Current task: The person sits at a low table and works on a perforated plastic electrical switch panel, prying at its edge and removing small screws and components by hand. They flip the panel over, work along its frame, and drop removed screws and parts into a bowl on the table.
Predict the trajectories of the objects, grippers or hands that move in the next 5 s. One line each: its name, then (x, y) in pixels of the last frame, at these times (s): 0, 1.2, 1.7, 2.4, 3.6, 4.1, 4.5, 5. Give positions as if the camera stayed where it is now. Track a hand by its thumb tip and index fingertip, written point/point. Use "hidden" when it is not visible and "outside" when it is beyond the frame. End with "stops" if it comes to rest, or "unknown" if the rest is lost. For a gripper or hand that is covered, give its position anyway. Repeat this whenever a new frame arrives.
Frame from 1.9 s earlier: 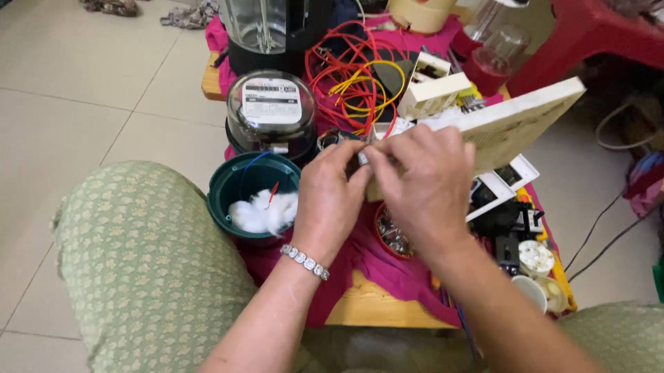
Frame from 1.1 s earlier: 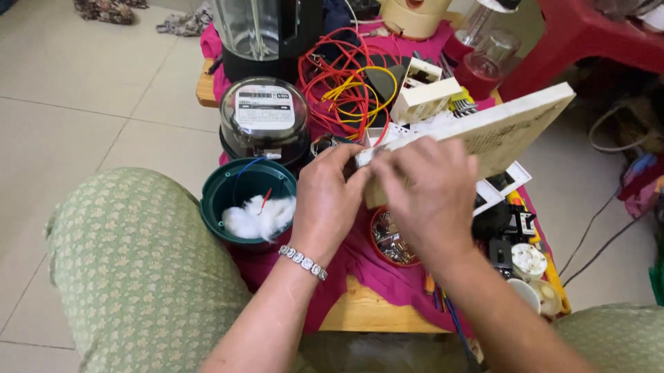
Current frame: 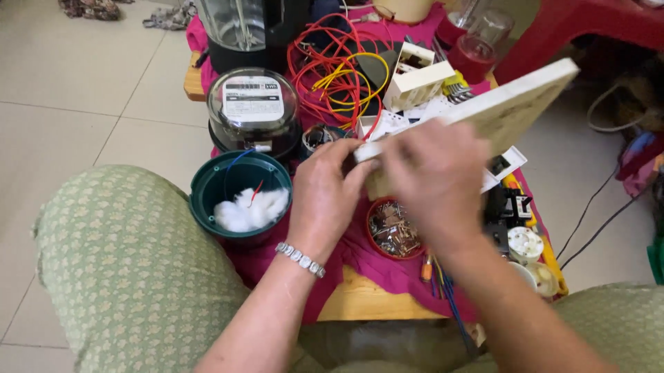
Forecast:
cream perforated plastic panel: (472, 130) (470, 131) (473, 134) (463, 129) (460, 129) (437, 143) (421, 148) (457, 125)
small dirty grey cotton wad: hidden hidden (364, 165) (344, 149) (340, 159) (406, 122) (437, 118) hidden
right hand: (390, 144)/(399, 150) (361, 153)/(373, 158) (370, 156)/(378, 156) (349, 166)/(353, 166) (341, 174)/(347, 170) (414, 116)/(411, 107) (419, 115)/(430, 103) (383, 143)/(386, 137)

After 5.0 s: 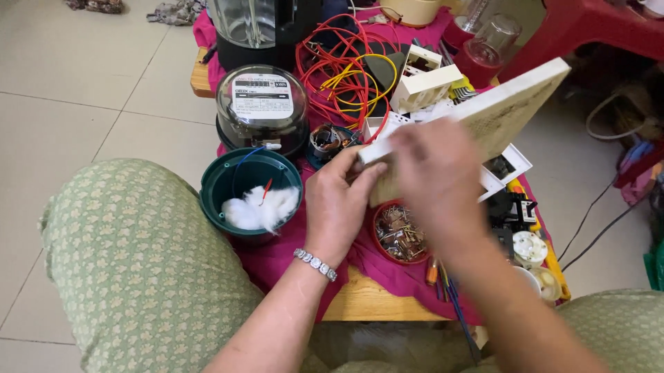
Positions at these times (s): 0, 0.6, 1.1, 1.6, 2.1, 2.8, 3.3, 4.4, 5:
cream perforated plastic panel: (472, 130) (449, 148) (448, 151) (472, 130) (478, 129) (456, 141) (462, 142) (485, 142) (486, 141)
small dirty grey cotton wad: hidden hidden hidden (418, 145) (401, 138) (450, 131) (446, 126) (508, 104) (495, 99)
left hand: (378, 170)/(372, 152) (380, 172)/(371, 154) (382, 172)/(373, 152) (379, 174)/(370, 151) (379, 175)/(374, 151) (381, 174)/(371, 156) (382, 176)/(373, 156) (445, 148)/(429, 123) (445, 145)/(433, 120)
right hand: (397, 145)/(401, 139) (480, 99)/(484, 107) (470, 105)/(474, 112) (399, 137)/(407, 137) (384, 129)/(390, 129) (431, 124)/(438, 128) (433, 117)/(436, 122) (515, 107)/(520, 88) (512, 99)/(511, 88)

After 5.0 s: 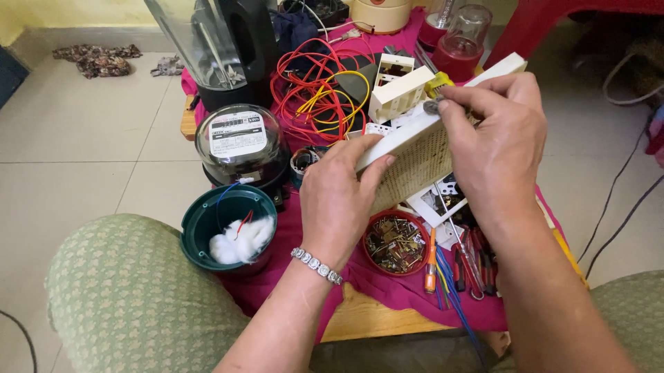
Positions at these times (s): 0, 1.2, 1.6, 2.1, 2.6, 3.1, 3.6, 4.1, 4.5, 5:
cream perforated plastic panel: (427, 150) (436, 143) (442, 141) (439, 148) (431, 149) (435, 146) (434, 138) (435, 137) (438, 136) (441, 137)
small dirty grey cotton wad: (433, 107) (493, 87) (509, 85) (494, 102) (454, 106) hidden hidden hidden hidden hidden
right hand: (447, 104)/(446, 93) (471, 81)/(473, 80) (486, 76)/(485, 74) (471, 91)/(474, 93) (449, 117)/(460, 100) (463, 82)/(465, 82) (412, 133)/(414, 127) (406, 135)/(405, 131) (416, 136)/(415, 128) (397, 139)/(398, 130)

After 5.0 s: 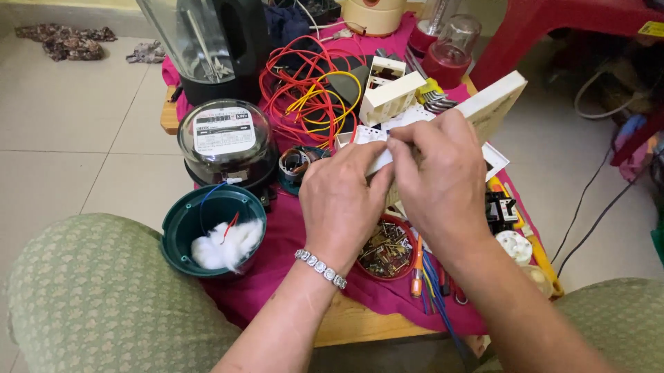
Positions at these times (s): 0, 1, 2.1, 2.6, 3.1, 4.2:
cream perforated plastic panel: (441, 145) (372, 108) (366, 162) (344, 157) (355, 169) (361, 175)
small dirty grey cotton wad: hidden (441, 138) hidden (458, 160) hidden hidden
left hand: (388, 169)/(383, 144) (303, 156)/(301, 143) (328, 169)/(310, 159) (304, 151)/(288, 162) (320, 158)/(301, 166) (334, 175)/(312, 169)
right hand: (396, 145)/(397, 136) (450, 128)/(452, 129) (426, 154)/(426, 154) (468, 158)/(468, 154) (455, 178)/(460, 175) (412, 98)/(418, 103)

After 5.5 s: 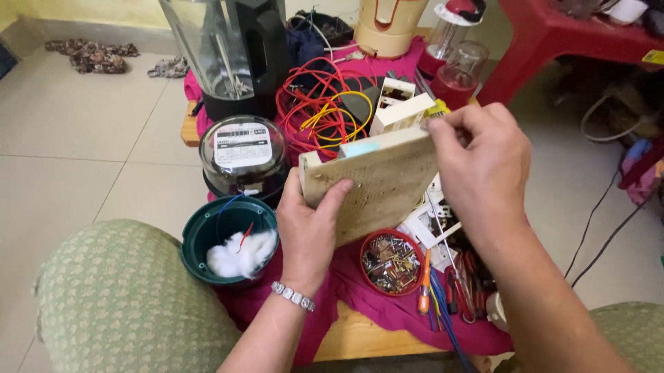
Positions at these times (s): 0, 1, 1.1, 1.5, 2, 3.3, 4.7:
small dirty grey cotton wad: (426, 124) (438, 124) (439, 123) (443, 123) (413, 143) hidden (422, 138)
left hand: (347, 186)/(329, 182) (349, 190)/(331, 176) (350, 189)/(332, 175) (359, 175)/(335, 163) (352, 175)/(330, 167) (352, 184)/(333, 176) (357, 176)/(338, 170)
right hand: (438, 124)/(445, 132) (446, 123)/(450, 130) (449, 126)/(454, 132) (446, 132)/(463, 120) (385, 136)/(393, 142) (388, 145)/(401, 151) (429, 137)/(438, 150)

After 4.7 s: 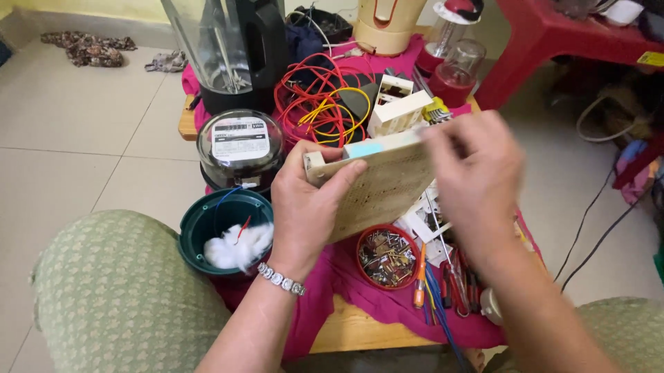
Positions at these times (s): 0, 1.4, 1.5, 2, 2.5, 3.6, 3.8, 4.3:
cream perforated plastic panel: (380, 186) (378, 186) (376, 190) (373, 181) (356, 175) stops
small dirty grey cotton wad: (423, 133) hidden hidden (473, 109) (408, 103) (366, 126) (317, 128) (299, 134)
left hand: (359, 169)/(340, 162) (358, 170)/(337, 163) (357, 171)/(337, 164) (347, 163)/(326, 152) (328, 150)/(320, 117) (324, 145)/(314, 113) stops
right hand: (430, 131)/(439, 144) (428, 124)/(435, 137) (407, 133)/(413, 144) (485, 115)/(480, 115) (411, 112)/(411, 103) (352, 119)/(348, 116) (323, 136)/(318, 130) (308, 138)/(302, 131)

